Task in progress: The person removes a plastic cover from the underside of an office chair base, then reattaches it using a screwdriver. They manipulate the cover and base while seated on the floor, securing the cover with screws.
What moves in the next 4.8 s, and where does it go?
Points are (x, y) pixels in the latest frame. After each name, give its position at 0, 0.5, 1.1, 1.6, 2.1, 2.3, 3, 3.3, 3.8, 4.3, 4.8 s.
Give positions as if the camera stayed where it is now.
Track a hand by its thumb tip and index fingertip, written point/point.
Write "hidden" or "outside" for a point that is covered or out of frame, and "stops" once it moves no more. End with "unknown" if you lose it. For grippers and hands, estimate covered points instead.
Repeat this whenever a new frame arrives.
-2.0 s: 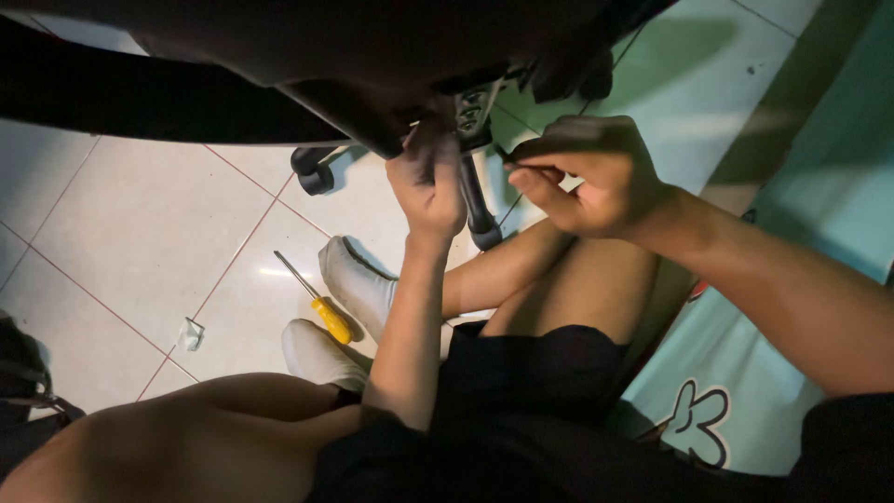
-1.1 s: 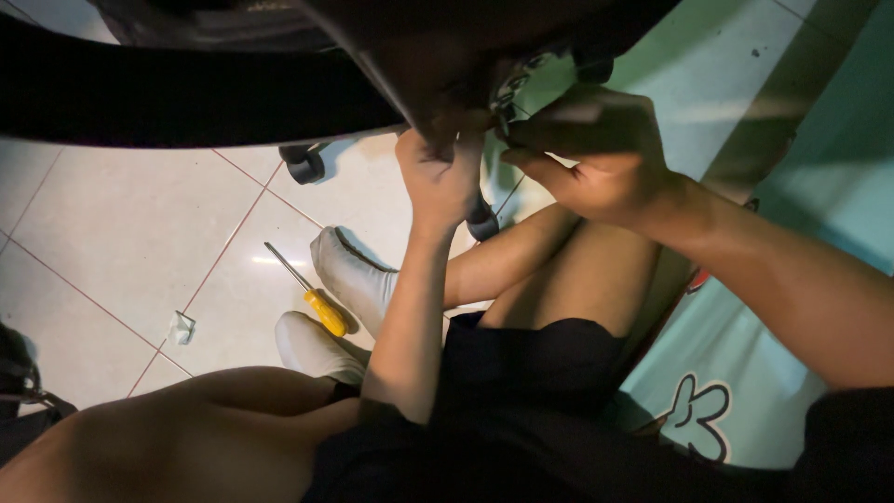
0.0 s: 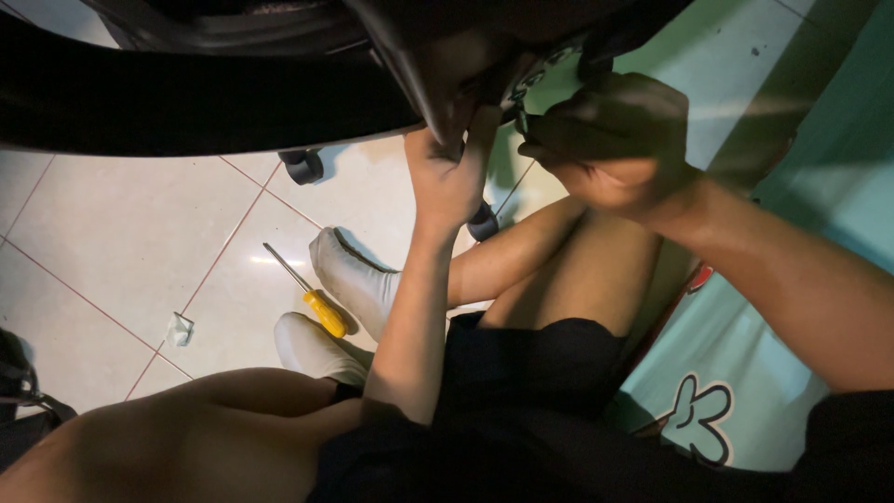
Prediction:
black office chair: (419, 49) (423, 45) (429, 42) (424, 34) (416, 25) (408, 12) outside outside outside outside outside
L-shaped metal hex key: (527, 131) (528, 129) (547, 106) (542, 123) (538, 127) (539, 139) (570, 140) (677, 113) outside (637, 3) (605, 22)
left hand: (489, 113)/(484, 128) (500, 115)/(497, 92) (522, 114)/(500, 91) (521, 107)/(487, 74) (503, 101)/(486, 78) (507, 101)/(492, 78) (533, 84)/(510, 57) (539, 78)/(509, 21) (575, 37)/(529, 2) (552, 28)/outside (479, 3)/outside
right hand: (524, 147)/(541, 134) (531, 140)/(542, 136) (541, 127)/(561, 115) (540, 144)/(545, 126) (540, 153)/(552, 135) (540, 165)/(552, 143) (566, 153)/(584, 140) (619, 129)/(637, 126) outside (564, 10)/outside (547, 21)/outside

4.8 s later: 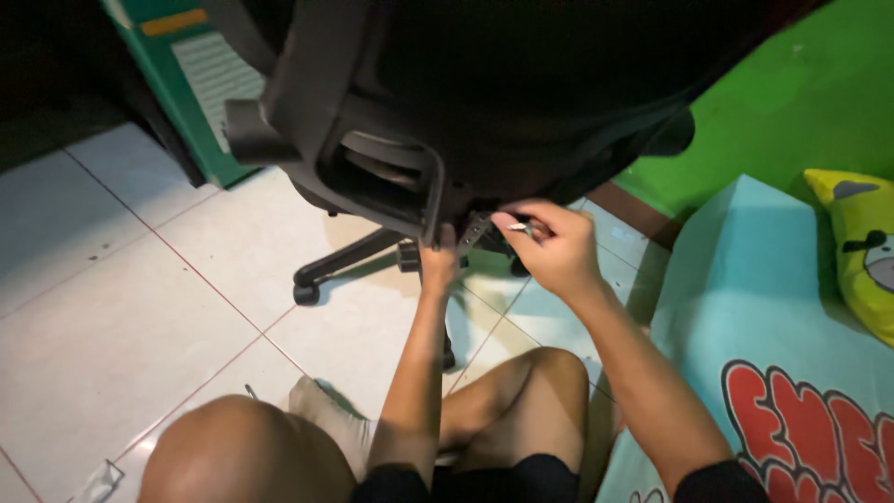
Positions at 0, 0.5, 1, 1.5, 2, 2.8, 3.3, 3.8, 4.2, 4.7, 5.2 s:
black office chair: (468, 119) (461, 122) (450, 128) (443, 130) (459, 128) (466, 140) (552, 132) stops
L-shaped metal hex key: (528, 228) (554, 195) (553, 198) (546, 217) (498, 243) (506, 237) (484, 274) (461, 256) (417, 256) (457, 263) (588, 311)
left hand: (450, 218)/(445, 207) (439, 210)/(434, 196) (442, 215)/(431, 197) (460, 222)/(438, 195) (464, 224)/(451, 203) (429, 179)/(433, 180) (449, 224)/(462, 220) (431, 205)/(447, 202) (371, 208)/(396, 211) (421, 228)/(447, 232) (573, 288)/(586, 298)
right hand: (502, 223)/(512, 216) (522, 189)/(534, 188) (521, 196)/(527, 196) (521, 202)/(524, 193) (479, 212)/(483, 202) (484, 219)/(474, 230) (478, 223)/(467, 234) (461, 229)/(444, 251) (425, 268)/(415, 275) (462, 294)/(451, 293) (593, 338)/(580, 337)

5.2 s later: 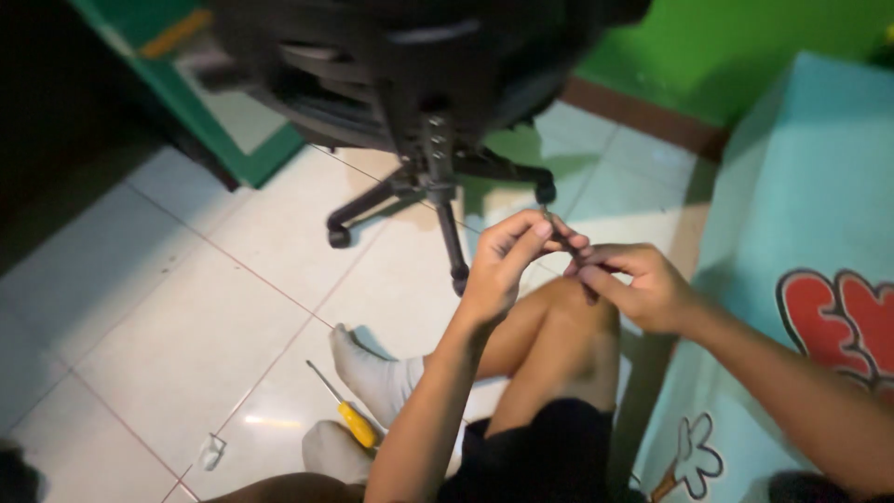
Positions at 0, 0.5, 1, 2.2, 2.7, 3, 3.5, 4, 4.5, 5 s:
L-shaped metal hex key: (570, 250) (593, 280) (572, 286) (528, 275) (264, 295) (224, 284) (218, 245) (115, 163) (183, 43) (512, 57)
left hand: (542, 228)/(560, 237) (565, 253)/(583, 265) (549, 271)/(563, 280) (495, 262)/(514, 267) (175, 300)/(216, 302) (134, 288)/(176, 290) (112, 231)/(162, 245) unknown
right hand: (584, 278)/(573, 279) (605, 302)/(597, 299) (592, 306)/(583, 298) (565, 296)/(556, 287) (341, 293)/(326, 290) (305, 287)/(295, 287) (306, 264)/(297, 262) (225, 142)/(239, 157) (306, 53)/(315, 70) (637, 101)/(616, 139)

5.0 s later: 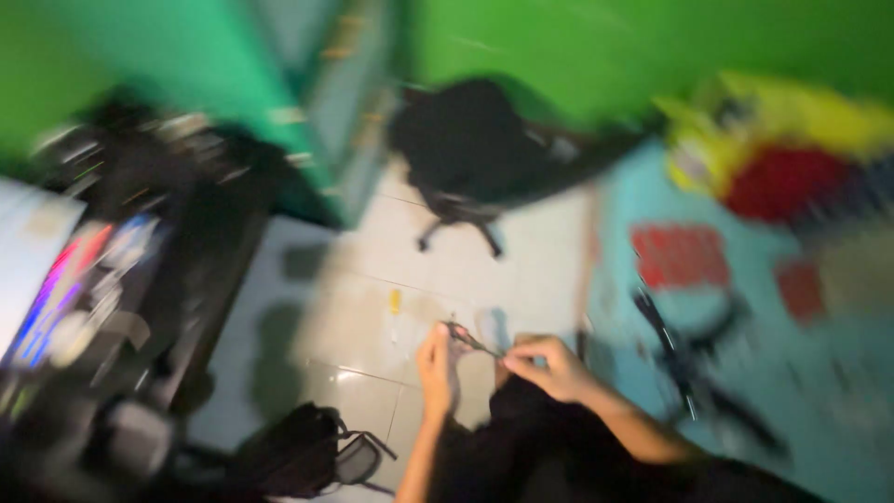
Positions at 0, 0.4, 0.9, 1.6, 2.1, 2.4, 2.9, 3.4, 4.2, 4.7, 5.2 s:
L-shaped metal hex key: (475, 344) outside outside outside outside outside outside outside outside outside outside
black plastic cover: hidden outside outside outside outside outside outside outside outside (616, 490) (490, 474)
left hand: (442, 336)/(462, 343) (562, 485)/(568, 486) outside outside outside outside outside outside outside outside outside
right hand: (508, 370)/(508, 372) outside outside outside outside outside outside outside outside outside outside

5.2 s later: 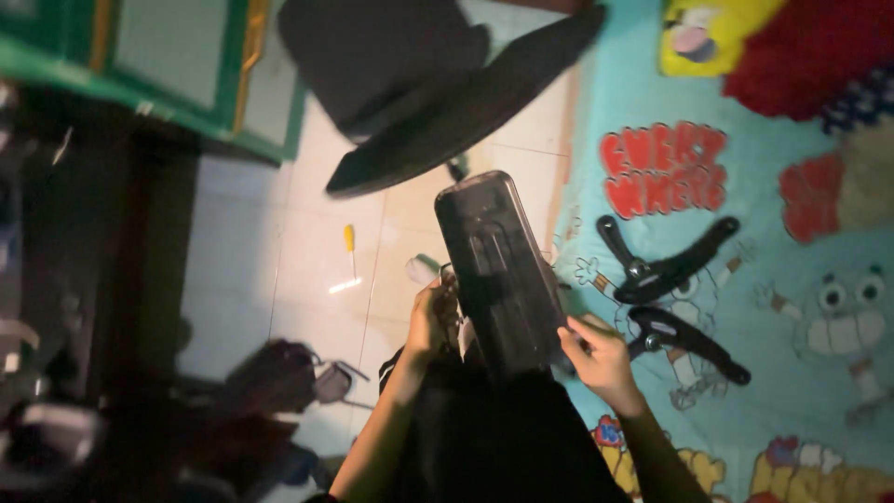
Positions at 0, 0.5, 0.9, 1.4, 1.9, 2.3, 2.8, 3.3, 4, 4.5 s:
L-shaped metal hex key: (447, 296) (247, 256) (152, 188) (86, 112) (95, 85) (108, 75) (58, 72) (79, 66) stops
black plastic cover: (500, 272) (44, 203) outside outside outside outside outside outside outside outside
left hand: (442, 288)/(453, 285) (258, 249)/(268, 232) (165, 186)/(171, 180) (111, 116)/(114, 118) (126, 89)/(123, 87) (140, 80)/(138, 79) (107, 76)/(103, 72) (185, 115)/(197, 99) (233, 105)/(234, 92) (245, 118)/(245, 109)
right hand: (561, 332)/(566, 319) (360, 223)/(358, 213) (275, 136)/(272, 126) (248, 112)/(254, 101) (230, 114)/(236, 105) (223, 116)/(223, 109) (225, 110)/(234, 102) (248, 118)/(256, 108) (289, 107)/(292, 103) (288, 104)/(294, 89)

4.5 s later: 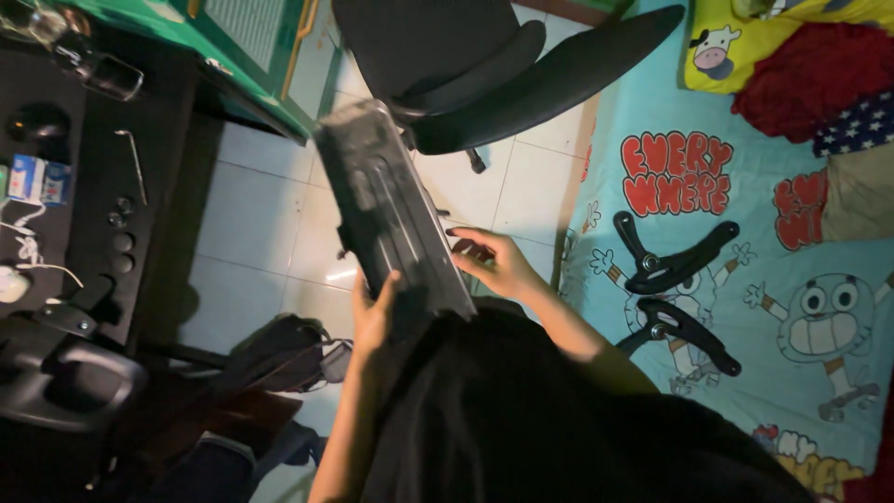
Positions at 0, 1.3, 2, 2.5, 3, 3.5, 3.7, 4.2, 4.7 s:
black plastic cover: (395, 217) (439, 225) (409, 258) (260, 270) (211, 379) (268, 443) (248, 441) (200, 337) (399, 221)
red-handled screwdriver: hidden outside outside outside outside outside outside outside (307, 435)
left hand: (395, 274)/(384, 255) (427, 251)/(424, 250) (420, 275)/(393, 278) (294, 314)/(264, 302) (302, 458)/(296, 457) outside outside (253, 457)/(221, 467) (336, 298)/(258, 290)
right hand: (455, 262)/(451, 236) (473, 204)/(464, 188) (438, 231)/(423, 220) (303, 224)/(277, 211) (239, 337)/(210, 333) (282, 406)/(257, 404) (269, 404)/(241, 400) (230, 296)/(190, 279) (408, 171)/(369, 151)

